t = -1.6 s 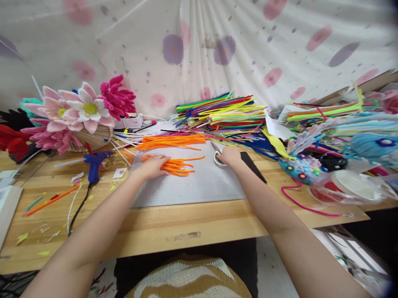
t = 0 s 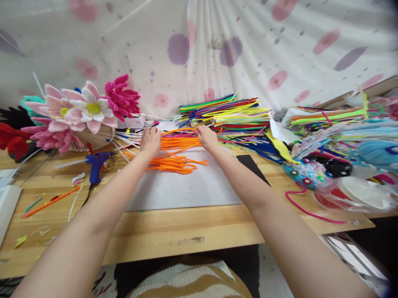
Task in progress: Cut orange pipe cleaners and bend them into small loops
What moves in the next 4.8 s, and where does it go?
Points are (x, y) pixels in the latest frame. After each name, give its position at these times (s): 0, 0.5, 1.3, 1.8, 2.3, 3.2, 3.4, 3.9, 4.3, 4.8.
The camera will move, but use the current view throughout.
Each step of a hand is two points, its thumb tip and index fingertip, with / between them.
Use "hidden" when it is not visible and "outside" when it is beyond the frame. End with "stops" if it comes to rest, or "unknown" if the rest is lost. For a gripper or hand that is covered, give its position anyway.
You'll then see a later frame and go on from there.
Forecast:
small bunch of orange pipe cleaners: (178, 130) (181, 123) (192, 133) (192, 134) (188, 135) (188, 137) (187, 138) (186, 140) (186, 139) (173, 139)
left hand: (159, 136)/(160, 135) (167, 138)/(171, 140) (189, 148)/(192, 147) (190, 149)/(191, 148) unknown
right hand: (196, 131)/(194, 130) (192, 134)/(191, 137) (196, 148)/(195, 150) (196, 150)/(196, 152) (188, 152)/(188, 153) (187, 156)/(187, 156) (185, 156)/(186, 156) (184, 158)/(185, 161) (182, 157)/(183, 159) (220, 152)/(222, 151)

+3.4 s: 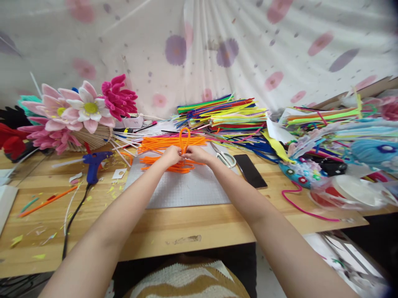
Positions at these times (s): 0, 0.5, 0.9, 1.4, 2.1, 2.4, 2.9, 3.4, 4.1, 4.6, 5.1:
white-handled scissors: (224, 156) (224, 156) (224, 156) (220, 156) (231, 152) (209, 141) (187, 142) (183, 139) (185, 140) (204, 130) (216, 152)
small bunch of orange pipe cleaners: (185, 137) (184, 140) (183, 139) (171, 139) (167, 138) (169, 143) (173, 149) (173, 146) (171, 147) (161, 142) (163, 163)
left hand: (184, 160)/(184, 159) (182, 163)/(182, 161) (182, 161)/(183, 159) (168, 160)/(166, 157) (161, 155)/(159, 154) (162, 159)/(161, 158) (163, 159)/(162, 159) (162, 157)/(162, 157) (158, 154)/(160, 155) (145, 150)/(147, 152) (151, 161)/(155, 159)
right hand: (183, 156)/(183, 156) (181, 158)/(183, 161) (179, 157)/(181, 159) (217, 152)/(219, 151) (225, 151)/(227, 154) (213, 136)/(203, 145) (194, 136)/(178, 150) (197, 132)/(179, 145) (189, 139)/(183, 147) (199, 135)/(202, 137) (216, 157)/(217, 153)

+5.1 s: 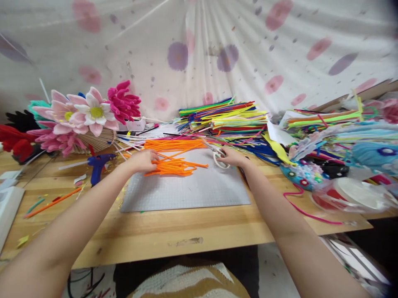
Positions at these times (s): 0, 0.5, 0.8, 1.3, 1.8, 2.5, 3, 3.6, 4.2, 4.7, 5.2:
small bunch of orange pipe cleaners: hidden hidden hidden hidden (176, 141) (177, 132) (183, 131) (182, 138) (183, 137) (178, 144) (179, 137)
left hand: (154, 163)/(158, 161) (168, 157)/(166, 156) (161, 145)/(164, 143) (172, 141)/(173, 140) (160, 139)/(161, 138) (156, 141)/(160, 142) (172, 139)/(177, 141) (170, 150)/(171, 149) (172, 152)/(172, 152) (167, 154)/(168, 153) (168, 153)/(168, 150)
right hand: (217, 159)/(219, 156) (224, 162)/(222, 160) (221, 160)/(220, 157) (193, 148)/(192, 141) (192, 154)/(192, 153) (193, 136)/(193, 137) (190, 146)/(189, 146) (195, 152)/(194, 152) (196, 153)/(193, 152) (194, 154)/(191, 154) (193, 154)/(191, 153)

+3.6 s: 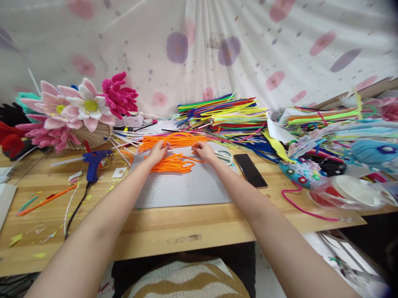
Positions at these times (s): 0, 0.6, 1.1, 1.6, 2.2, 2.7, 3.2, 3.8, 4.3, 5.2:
left hand: (168, 147)/(170, 146) (171, 149)/(171, 149) (165, 151)/(167, 150) (166, 150)/(167, 147) (179, 147)/(180, 146) (181, 152)/(184, 150) (179, 158)/(186, 154) (186, 160)/(187, 157) (183, 158)/(185, 155) (179, 156)/(182, 155)
right hand: (194, 150)/(193, 149) (195, 150)/(193, 149) (193, 152)/(191, 151) (192, 151)/(190, 150) (181, 151)/(183, 147) (180, 154)/(180, 150) (181, 155)/(180, 152) (181, 158)/(181, 157) (179, 157)/(183, 157) (181, 153)/(182, 153)

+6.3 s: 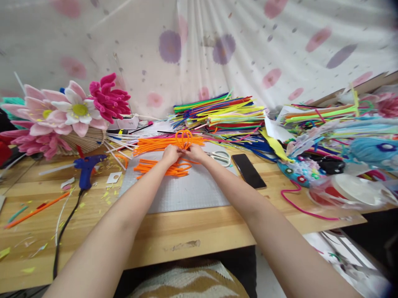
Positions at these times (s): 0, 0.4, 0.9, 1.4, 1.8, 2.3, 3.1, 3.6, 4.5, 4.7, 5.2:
white-handled scissors: (218, 156) (218, 156) (218, 156) (218, 156) (218, 156) (213, 157) (208, 145) (182, 150) (182, 150) (181, 151) (184, 143)
small bunch of orange pipe cleaners: (183, 137) (191, 132) (179, 155) (175, 153) (166, 151) (155, 153) (156, 147) (158, 148) (159, 149) (159, 150) (168, 149)
left hand: (184, 154)/(184, 154) (185, 153)/(182, 156) (177, 165)/(172, 166) (165, 168)/(162, 167) (154, 167)/(151, 166) (143, 169)/(140, 170) (145, 156)/(143, 156) (148, 161)/(146, 162) (149, 163)/(145, 164) (149, 162)/(148, 163) (156, 161)/(154, 163)
right hand: (182, 152)/(181, 152) (180, 149)/(182, 152) (181, 148)/(187, 149) (185, 143)/(190, 145) (193, 144)/(195, 145) (213, 159)/(215, 153) (206, 142)/(204, 148) (191, 139)/(177, 157) (190, 140)/(175, 157) (190, 141)/(174, 158) (197, 135)/(178, 147)

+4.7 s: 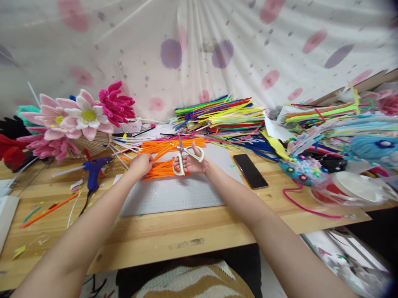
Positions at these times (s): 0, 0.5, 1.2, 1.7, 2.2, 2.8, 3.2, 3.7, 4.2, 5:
white-handled scissors: (184, 151) (187, 144) (185, 146) (203, 147) (214, 155) (218, 155) stops
small bunch of orange pipe cleaners: (162, 151) (171, 150) (166, 150) (155, 153) (161, 163) hidden hidden hidden hidden hidden
pile of short orange pipe cleaners: (164, 170) (164, 170) (164, 170) (164, 170) (164, 170) (172, 169) (172, 169) (169, 167) (169, 169) (163, 165)
left hand: (153, 163)/(151, 164) (159, 162)/(157, 164) (155, 160)/(154, 161) (143, 160)/(143, 162) (150, 169)/(154, 160) (168, 175)/(167, 158) (170, 175)/(167, 149) (169, 175)/(168, 158) (167, 174)/(169, 162) (147, 167)/(144, 156)
right hand: (192, 142)/(177, 158) (198, 136)/(180, 148) (192, 138)/(183, 154) (197, 148)/(199, 147) (218, 157)/(218, 155) (197, 164)/(197, 162) (183, 154)/(181, 155) (179, 166)/(183, 165) (194, 154)/(194, 155) (243, 160)/(239, 154)

